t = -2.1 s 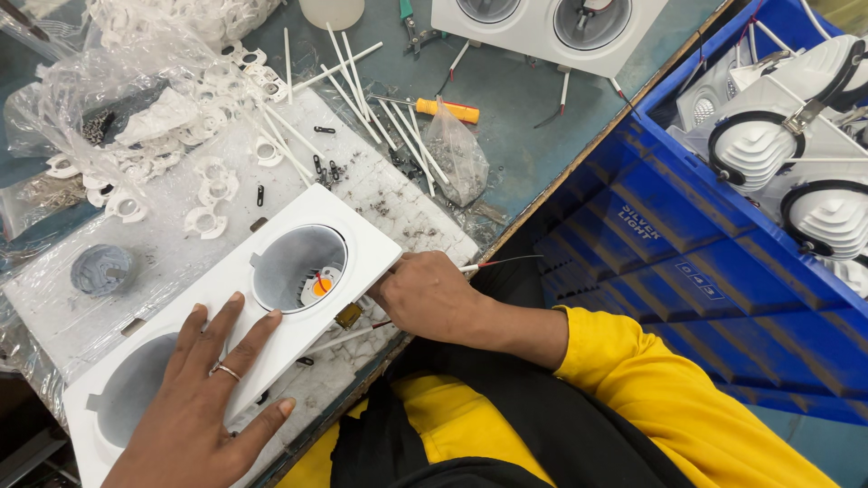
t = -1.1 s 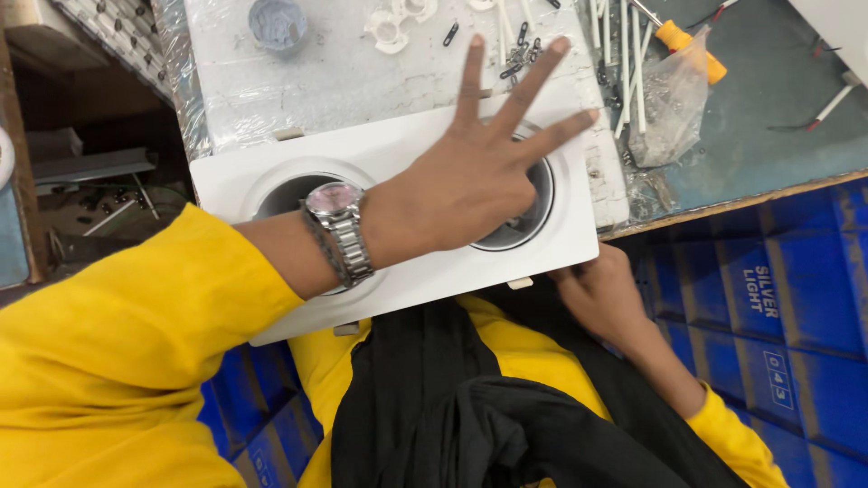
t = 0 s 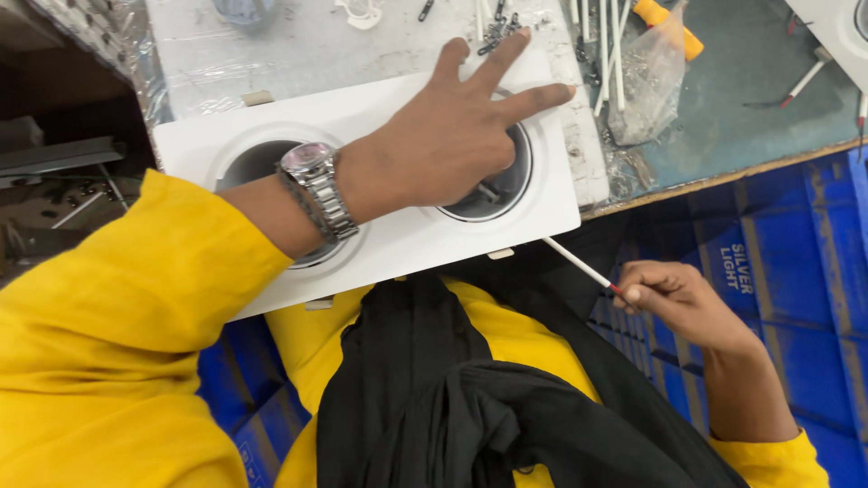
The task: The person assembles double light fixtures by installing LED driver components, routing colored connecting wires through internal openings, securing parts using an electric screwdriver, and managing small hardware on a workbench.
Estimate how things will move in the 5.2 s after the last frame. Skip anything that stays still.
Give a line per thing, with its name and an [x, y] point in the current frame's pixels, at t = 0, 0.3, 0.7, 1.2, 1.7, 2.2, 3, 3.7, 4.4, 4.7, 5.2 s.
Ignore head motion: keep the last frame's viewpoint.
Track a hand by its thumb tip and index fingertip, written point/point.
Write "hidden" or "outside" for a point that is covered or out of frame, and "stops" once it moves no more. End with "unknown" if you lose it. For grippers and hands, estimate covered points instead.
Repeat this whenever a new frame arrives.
white double light fixture: [373, 190] [379, 182] [394, 189] [348, 185] [351, 194] [352, 195] [350, 195] [365, 174] [368, 180] [359, 176] [367, 171]
left hand: [476, 153]/[479, 159] [465, 151]/[466, 166] [354, 276]/[315, 201] [302, 282]/[271, 238] [307, 282]/[269, 238] [355, 315]/[274, 231] [276, 201]/[280, 203] [296, 195]/[287, 205] [292, 196]/[282, 208] [256, 202]/[271, 196] [183, 237]/[122, 153]
right hand: [625, 293]/[621, 304] [624, 210]/[613, 192] [516, 174]/[491, 105] [320, 206]/[284, 205] [310, 195]/[285, 201] [300, 180]/[303, 161] [320, 156]/[265, 123] [480, 276]/[476, 246] [499, 278]/[503, 280] [549, 242]/[545, 223] [436, 133]/[418, 62]

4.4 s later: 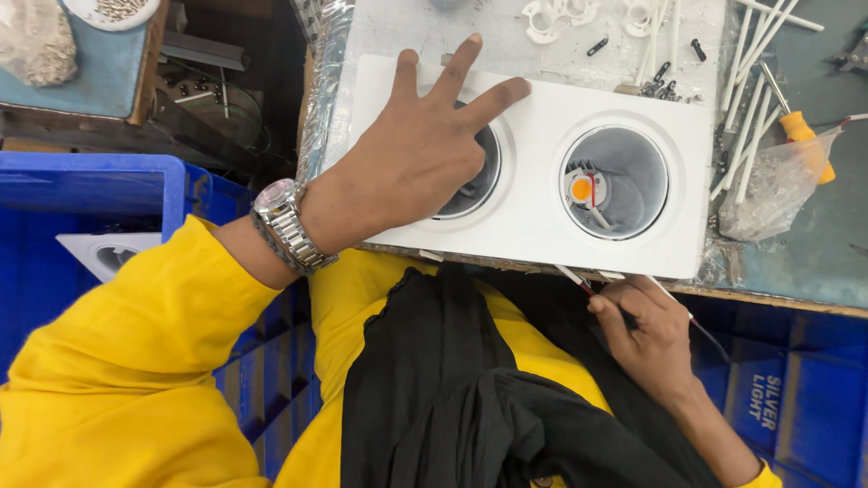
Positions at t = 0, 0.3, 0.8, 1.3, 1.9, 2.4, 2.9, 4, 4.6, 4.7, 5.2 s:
white double light fixture: [529, 169] [525, 163] [538, 161] [556, 182] [543, 174] [534, 169] [534, 171] [529, 169] [538, 170] [535, 176] [525, 205]
left hand: [452, 160]/[437, 167] [422, 153]/[435, 153] [370, 160]/[347, 67] [434, 201]/[431, 141] [425, 286]/[401, 193] [414, 240]/[415, 197] [438, 249]/[432, 186] [461, 250]/[435, 185] [421, 244]/[423, 210] [419, 247]/[424, 212] [460, 297]/[436, 217]
right hand: [594, 301]/[596, 304] [691, 282]/[685, 264] [596, 149]/[604, 82] [595, 165]/[626, 102] [585, 163]/[603, 92] [477, 197]/[462, 166] [484, 190]/[472, 164] [473, 264]/[486, 165] [468, 264]/[482, 197] [485, 248]/[480, 194] [646, 22]/[639, 11]

